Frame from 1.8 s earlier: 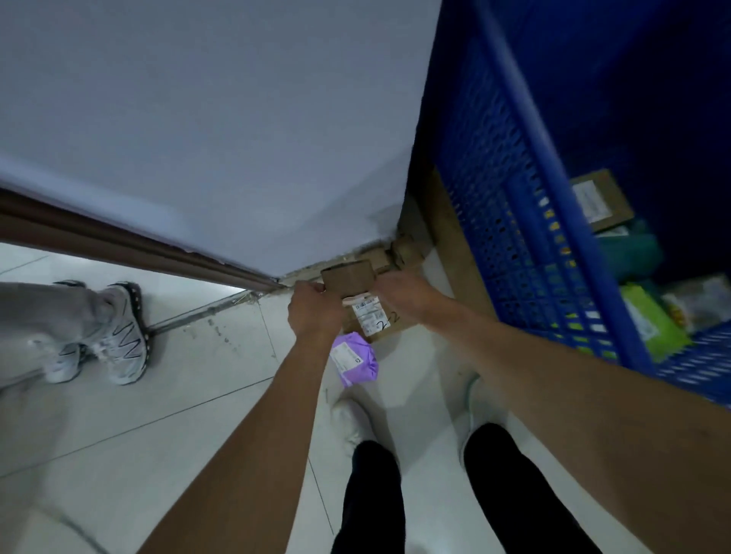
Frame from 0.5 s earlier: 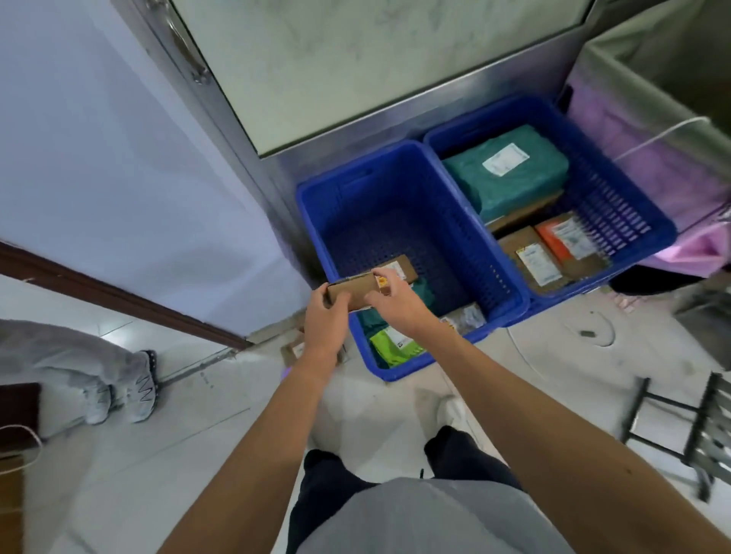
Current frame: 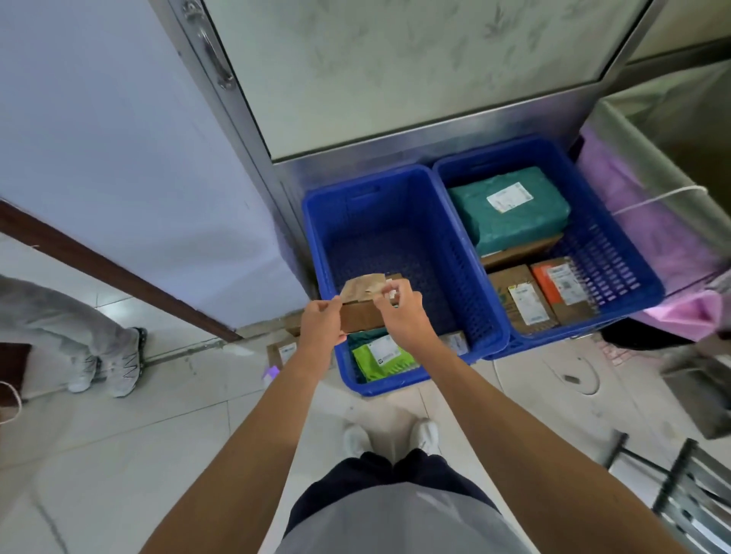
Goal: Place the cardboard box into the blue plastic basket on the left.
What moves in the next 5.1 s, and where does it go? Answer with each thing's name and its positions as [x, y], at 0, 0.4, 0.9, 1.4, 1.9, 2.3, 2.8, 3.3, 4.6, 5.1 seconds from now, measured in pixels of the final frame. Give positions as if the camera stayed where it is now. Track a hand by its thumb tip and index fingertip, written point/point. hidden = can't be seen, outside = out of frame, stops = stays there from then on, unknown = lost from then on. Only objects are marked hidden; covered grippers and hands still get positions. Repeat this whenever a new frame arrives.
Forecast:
small cardboard box marked 3-4: [364, 302] [371, 280] [408, 263] [456, 229] [444, 245] [433, 265] [427, 295] [430, 314] [430, 322] [432, 324]
left hand: [338, 296]/[337, 306] [349, 298]/[347, 295] [389, 282]/[386, 281] [468, 232]/[450, 252] [458, 239]/[450, 252] [443, 261]/[430, 271] [433, 295]/[417, 298] [418, 318]/[418, 326] [426, 335]/[415, 311] [426, 331]/[416, 308]
right hand: [377, 295]/[382, 292] [381, 284]/[400, 273] [415, 279]/[431, 263] [462, 248]/[475, 219] [465, 263]/[461, 248] [450, 284]/[453, 253] [445, 312]/[433, 277] [445, 316]/[430, 294] [438, 320]/[430, 303] [442, 328]/[432, 304]

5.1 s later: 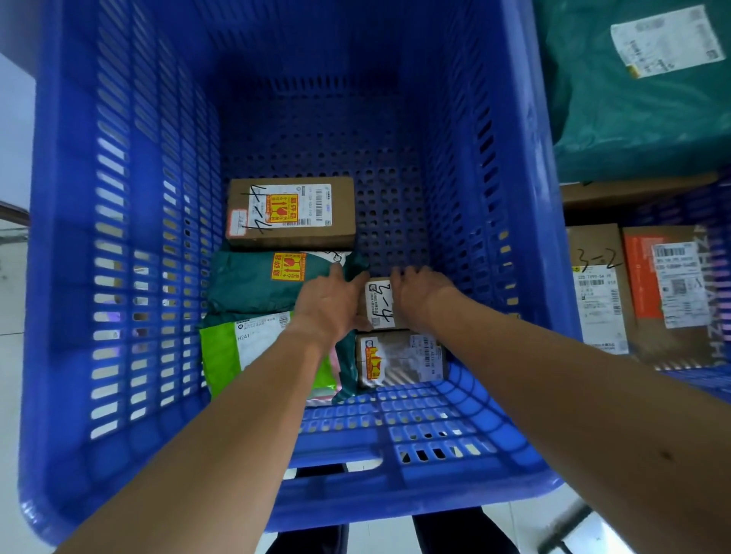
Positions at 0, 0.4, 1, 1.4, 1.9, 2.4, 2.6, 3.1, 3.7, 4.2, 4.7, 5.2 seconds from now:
small cardboard box with red and yellow sticker: hidden hidden hidden [162, 232] [162, 232] [162, 232] [162, 232] [162, 232] [162, 232] [157, 235] [92, 225] outside
left hand: [371, 317]/[365, 264] [362, 312]/[363, 268] [339, 327]/[342, 271] [173, 461]/[185, 324] unknown
right hand: [406, 314]/[400, 260] [403, 312]/[402, 260] [394, 314]/[394, 259] [305, 446]/[321, 328] outside outside outside outside/[44, 261] [156, 249]/[166, 248] [154, 238]/[166, 240] [86, 226]/[130, 223] outside

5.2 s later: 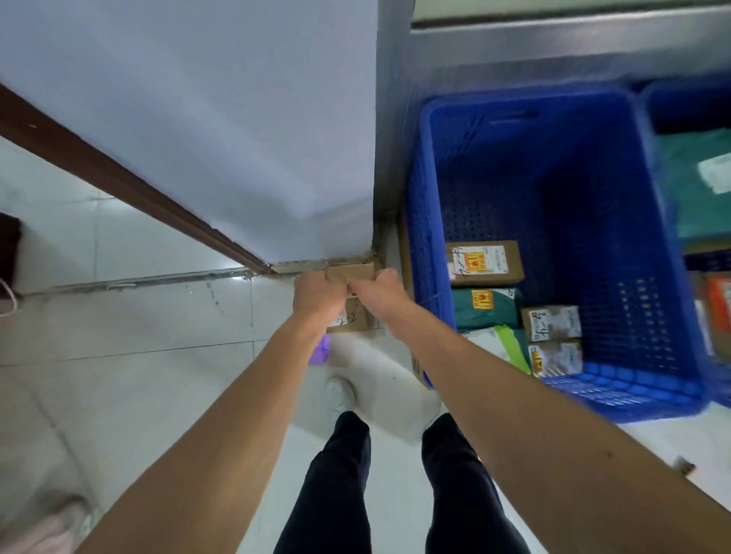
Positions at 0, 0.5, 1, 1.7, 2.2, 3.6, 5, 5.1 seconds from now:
small cardboard box with red and yellow sticker: [351, 275] [449, 286] [576, 295] [659, 314] [700, 309] [597, 273] [541, 286] [544, 287]
left hand: [338, 282]/[340, 294] [423, 314]/[441, 310] [573, 339]/[584, 310] [640, 369]/[648, 338] [705, 340]/[639, 311] [581, 271]/[563, 260] [528, 298]/[524, 292] [526, 300]/[524, 289]
right hand: [349, 285]/[380, 276] [461, 274]/[484, 275] [603, 267]/[606, 288] [719, 315]/[679, 318] [718, 360]/[691, 347] [613, 291]/[600, 243] [546, 300]/[540, 265] [549, 298]/[545, 263]

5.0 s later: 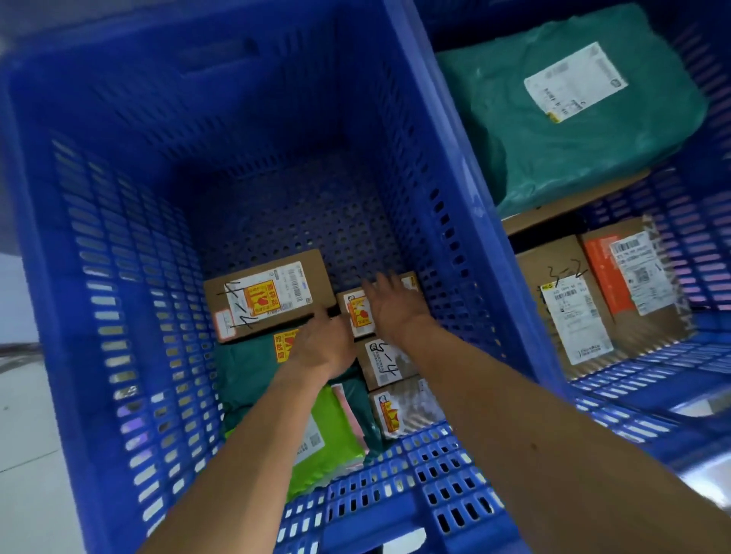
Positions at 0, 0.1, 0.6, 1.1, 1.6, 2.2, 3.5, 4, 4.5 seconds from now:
left hand: [347, 333]/[350, 321] [342, 339]/[348, 317] [342, 366]/[346, 348] outside outside unknown
right hand: [385, 324]/[371, 274] [384, 323]/[373, 272] [394, 389]/[404, 343] outside outside unknown

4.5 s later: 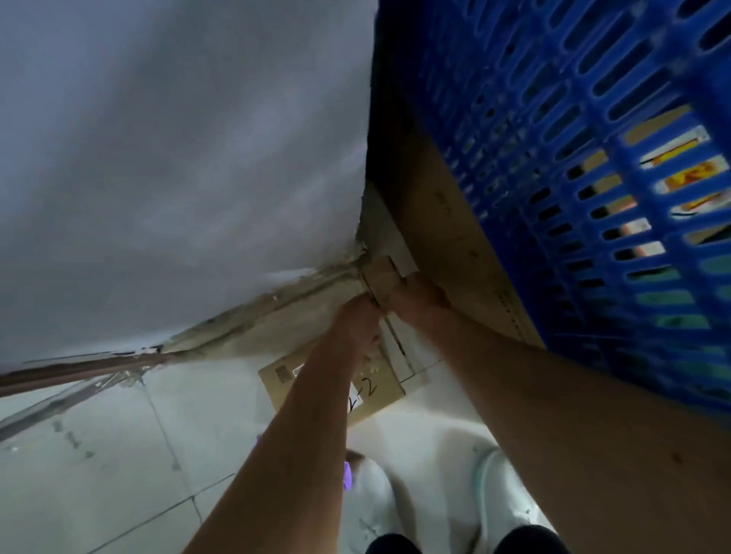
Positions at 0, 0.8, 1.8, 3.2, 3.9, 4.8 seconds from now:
small cardboard box with pale label: [383, 280] hidden hidden hidden hidden outside

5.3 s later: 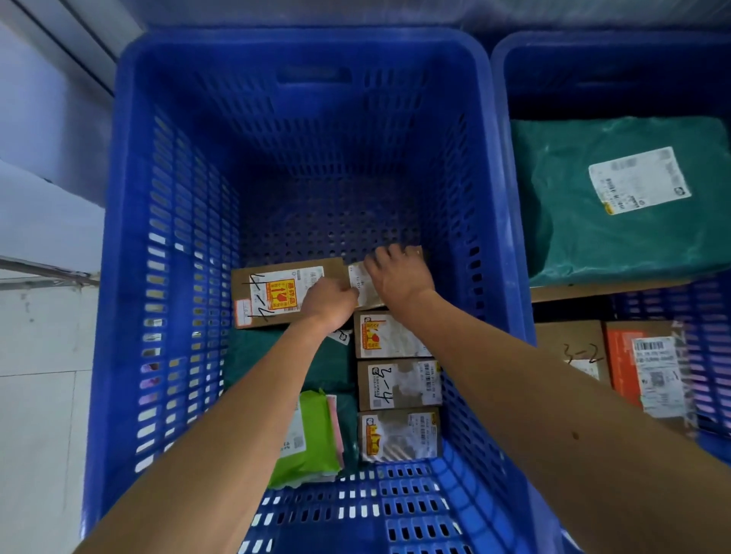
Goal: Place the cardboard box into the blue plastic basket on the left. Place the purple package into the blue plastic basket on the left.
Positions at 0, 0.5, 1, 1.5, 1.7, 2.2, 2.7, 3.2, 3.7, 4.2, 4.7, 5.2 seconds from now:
purple plastic package: [134, 373] [134, 373] [134, 373] [134, 373] [134, 373] [134, 373] [134, 373] [134, 373] [134, 373] [134, 373] [125, 377] [62, 386]
left hand: [349, 292]/[352, 307] [352, 297]/[353, 271] [353, 313]/[360, 283] [334, 357]/[335, 311] [315, 413]/[321, 344] outside/[152, 505] outside outside outside [109, 405]/[114, 389] [120, 403]/[125, 384] [23, 418]/[39, 390]
right hand: [392, 286]/[373, 248] [390, 299]/[380, 256] [392, 312]/[388, 268] [382, 369]/[394, 328] [356, 425]/[389, 372] outside/[293, 543] outside outside outside/[32, 460] [121, 397]/[142, 390] [133, 383]/[134, 382] [66, 394]/[60, 390]

